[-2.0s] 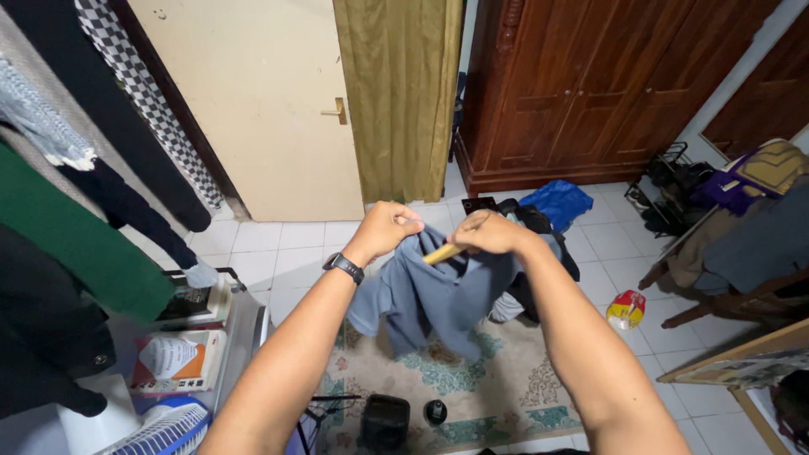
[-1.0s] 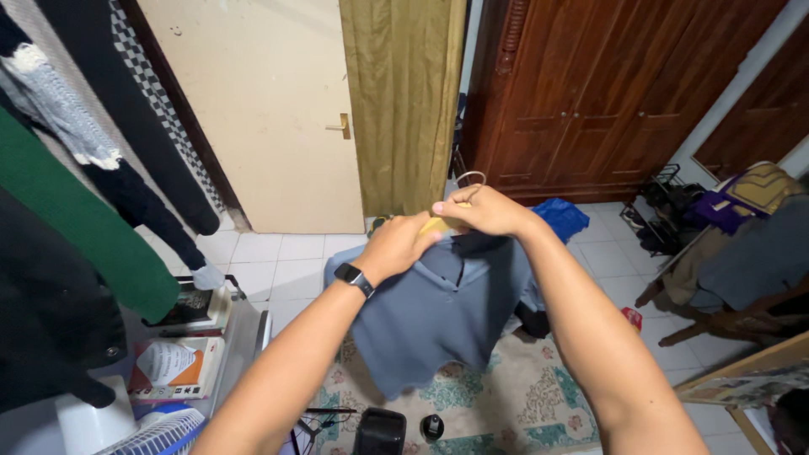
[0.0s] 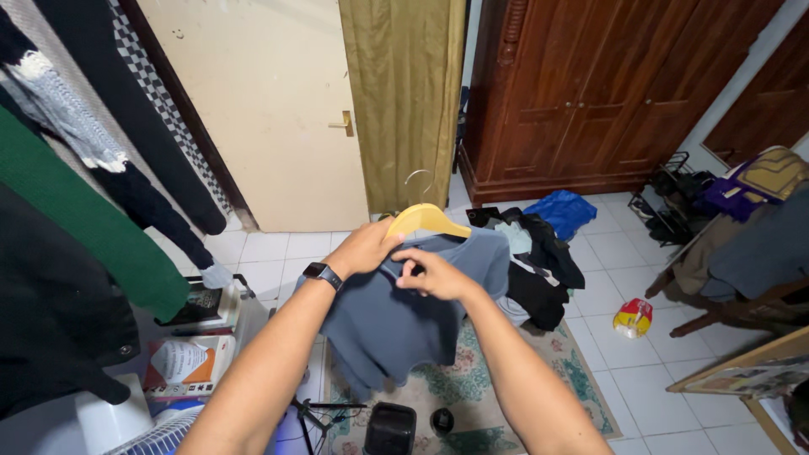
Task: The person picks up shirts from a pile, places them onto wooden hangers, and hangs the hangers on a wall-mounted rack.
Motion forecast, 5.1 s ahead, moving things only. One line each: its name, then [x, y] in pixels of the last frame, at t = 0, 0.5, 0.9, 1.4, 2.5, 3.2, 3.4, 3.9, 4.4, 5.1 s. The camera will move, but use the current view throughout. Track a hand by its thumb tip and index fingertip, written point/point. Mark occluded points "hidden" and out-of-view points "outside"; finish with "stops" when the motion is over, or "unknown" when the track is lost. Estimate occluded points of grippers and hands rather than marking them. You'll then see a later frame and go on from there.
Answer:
blue-gray henley shirt: [398, 316] [391, 301] [381, 296] [386, 287] [344, 284] [77, 300] [2, 287] outside outside outside
wooden hanger: [423, 217] [410, 210] [404, 201] [394, 191] [318, 173] outside outside outside outside hidden
left hand: [402, 234]/[398, 230] [389, 229]/[384, 224] [384, 222]/[385, 212] [373, 215]/[375, 203] [301, 201]/[305, 183] outside unknown
right hand: [400, 280]/[400, 267] [427, 245]/[440, 256] [424, 240]/[435, 247] [434, 245]/[445, 239] [413, 208]/[421, 191] [76, 146]/[100, 138] outside/[17, 116] outside outside unknown

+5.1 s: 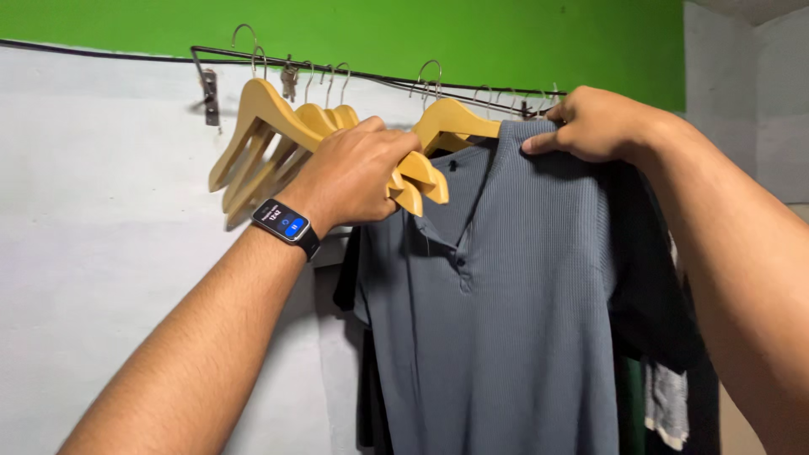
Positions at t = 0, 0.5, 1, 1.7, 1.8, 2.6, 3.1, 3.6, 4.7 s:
blue-gray henley shirt: [506, 303] [470, 291] [472, 304] [457, 323] [457, 323] [457, 323] hidden hidden hidden
wooden hanger: [446, 116] [437, 124] [429, 122] [440, 123] [440, 123] [440, 123] hidden hidden hidden
wooden hanger: [262, 100] [231, 122] [209, 127] [172, 216] [158, 230] outside outside hidden hidden
bunch of empty wooden hangers: [329, 124] [331, 128] [327, 127] [333, 121] [337, 119] [428, 174] hidden hidden hidden
left hand: [397, 190]/[409, 161] [408, 190]/[423, 156] [415, 189]/[425, 157] [417, 167]/[427, 155] [417, 165]/[437, 137] outside unknown
right hand: [524, 150]/[554, 117] [493, 152]/[509, 137] [501, 160]/[522, 146] [460, 134]/[462, 120] [451, 140]/[454, 135] [640, 450]/[623, 449] outside unknown

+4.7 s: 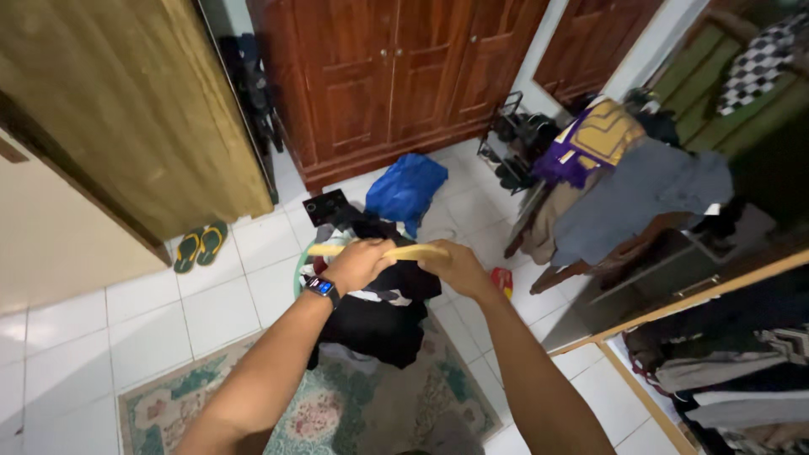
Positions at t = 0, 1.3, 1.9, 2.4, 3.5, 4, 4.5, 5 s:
wooden hanger: [398, 253] [419, 216] [412, 236] [412, 238] [407, 242] [403, 251] [400, 250] [397, 255]
black garment: [373, 331] [373, 331] [373, 331] [373, 331] [373, 331] [373, 331] [364, 333] [343, 305]
dark jacket with olive panel: [407, 276] [407, 276] [389, 253] [387, 241] [385, 240] [394, 243] [394, 238] [390, 235]
left hand: [395, 259]/[390, 254] [377, 279]/[374, 274] [384, 259]/[383, 266] [376, 282]/[373, 289] [388, 265]/[390, 267] [356, 278]/[342, 276] [341, 316]/[331, 330] [313, 316]/[306, 307]
right hand: [421, 262]/[422, 251] [416, 224]/[417, 227] [405, 249]/[410, 246] [403, 250]/[408, 241] [400, 254]/[401, 249] [396, 264]/[401, 255] [392, 264]/[396, 253] [389, 266]/[397, 260]

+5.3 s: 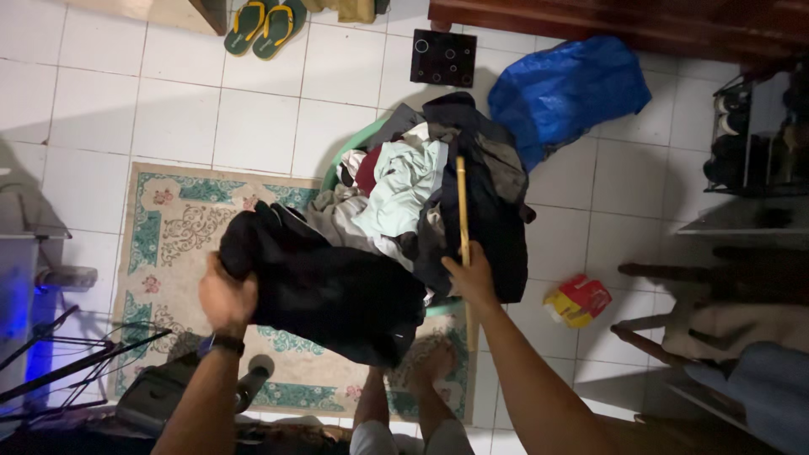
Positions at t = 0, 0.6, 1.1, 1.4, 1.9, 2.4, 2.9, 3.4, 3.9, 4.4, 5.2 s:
wooden hanger: [465, 246] [425, 241] [436, 255] [441, 261] [431, 250] [434, 248] [445, 250] [502, 246] [529, 242] [521, 244] [505, 244]
black garment: [329, 291] [334, 294] [277, 339] stops
light gray garment: [339, 221] [339, 221] [339, 221] [332, 229] [296, 293] [294, 293] [282, 279] [279, 261] stops
mint green garment: [402, 187] [402, 187] [402, 187] [402, 187] [402, 187] [402, 187] [402, 187] [402, 187] [402, 187] [390, 192] [310, 238]
dark jacket with olive panel: [487, 209] [479, 213] [479, 213] [479, 213] [479, 213] [479, 213] [479, 213] [481, 195] [484, 187] [487, 183] [479, 189]
left hand: [253, 275]/[232, 263] [286, 268]/[261, 237] [371, 267]/[335, 226] [347, 263]/[343, 253] [272, 339]/[272, 326] [268, 310]/[266, 310] [239, 294]/[245, 289] [381, 254]/[360, 208] [381, 257]/[393, 236] [370, 225]/[360, 211] [310, 282]/[297, 272]
right hand: [444, 258]/[459, 255] [412, 262]/[420, 244] [434, 276]/[437, 266] [438, 281]/[443, 267] [418, 261]/[431, 245] [421, 267]/[433, 253] [435, 264]/[441, 259] [484, 259]/[490, 260] [504, 251]/[514, 251] [499, 253]/[509, 250] [485, 255]/[493, 255]

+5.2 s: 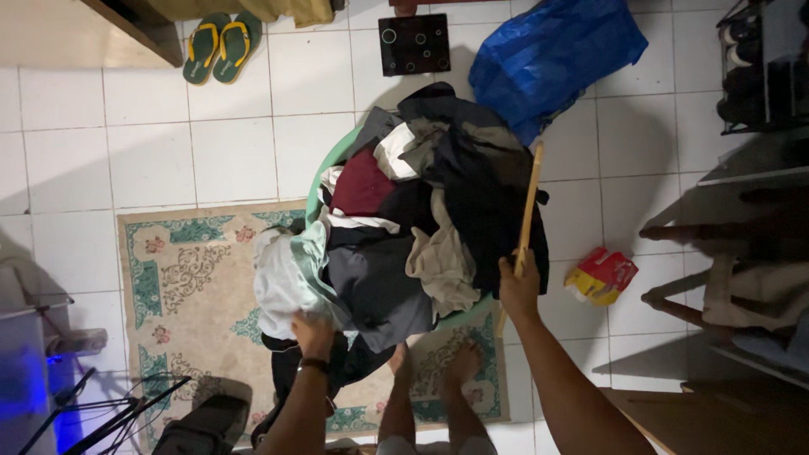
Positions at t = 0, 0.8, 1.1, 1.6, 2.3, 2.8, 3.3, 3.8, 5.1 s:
wooden hanger: [523, 243] [517, 247] [517, 244] [589, 224] [601, 224] [479, 232] [609, 200] hidden outside
mint green garment: [312, 263] [325, 273] [325, 273] [325, 273] [325, 273] [325, 273] [325, 273] [325, 273] hidden
dark jacket with olive panel: [487, 190] [486, 191] [488, 191] [501, 175] [506, 164] [495, 352] stops
cream shirt: [441, 263] [441, 263] [441, 263] [441, 263] [486, 241] [482, 283] hidden hidden hidden
dark gray garment: [377, 288] [377, 288] [417, 320] [392, 335] stops
small white garment: [363, 222] [369, 237] [392, 281] [398, 244] [390, 232] hidden hidden hidden hidden
left hand: [319, 313]/[303, 304] [359, 263]/[367, 249] [388, 326]/[396, 306] [411, 276]/[416, 257] [453, 282]/[451, 261] [377, 300]/[387, 251] outside/[400, 378] outside [352, 351]/[349, 353]
right hand: [503, 258]/[511, 256] [496, 258]/[506, 249] [496, 258]/[505, 254] [555, 232]/[567, 225] [569, 238]/[577, 228] [472, 255]/[473, 243] [539, 254]/[557, 196] unknown

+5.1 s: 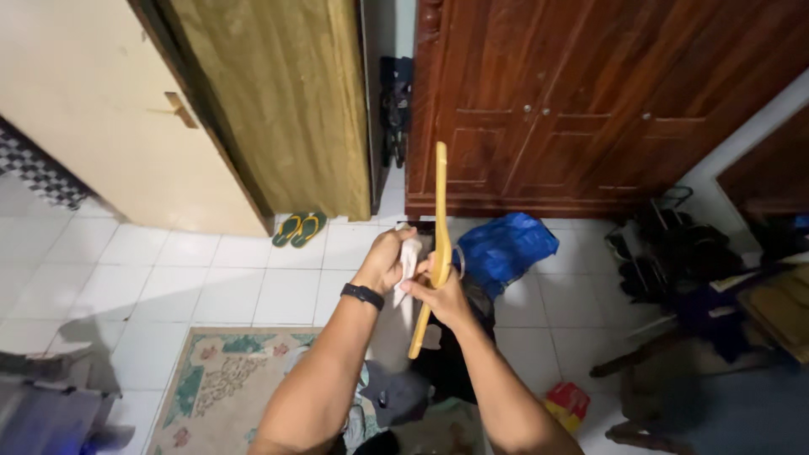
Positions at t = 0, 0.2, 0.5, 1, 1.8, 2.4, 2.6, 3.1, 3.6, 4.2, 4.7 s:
wooden hanger: [441, 253] [447, 243] [480, 215] [497, 212] [479, 234] [478, 239] [480, 241] [468, 254] [470, 282] [451, 344] hidden
cream shirt: [398, 303] [406, 291] [414, 286] [451, 279] [443, 306] [438, 307] [438, 310] [439, 314] [393, 318] [379, 310] [510, 308]
left hand: [414, 230]/[412, 234] [411, 219]/[411, 217] [416, 280]/[416, 262] [433, 286]/[433, 265] [433, 242]/[433, 254] [434, 260]/[427, 257] [434, 265]/[431, 270] [432, 263]/[435, 269] [332, 254]/[340, 250] [366, 236]/[369, 243] [498, 267]/[502, 288]
right hand: [405, 286]/[419, 276] [409, 265]/[420, 265] [441, 231]/[456, 225] [468, 229]/[478, 221] [437, 256]/[447, 245] [440, 257]/[450, 253] [442, 259]/[444, 260] [441, 268]/[453, 262] [460, 289]/[467, 280] [424, 285]/[413, 297] [421, 256]/[426, 240]

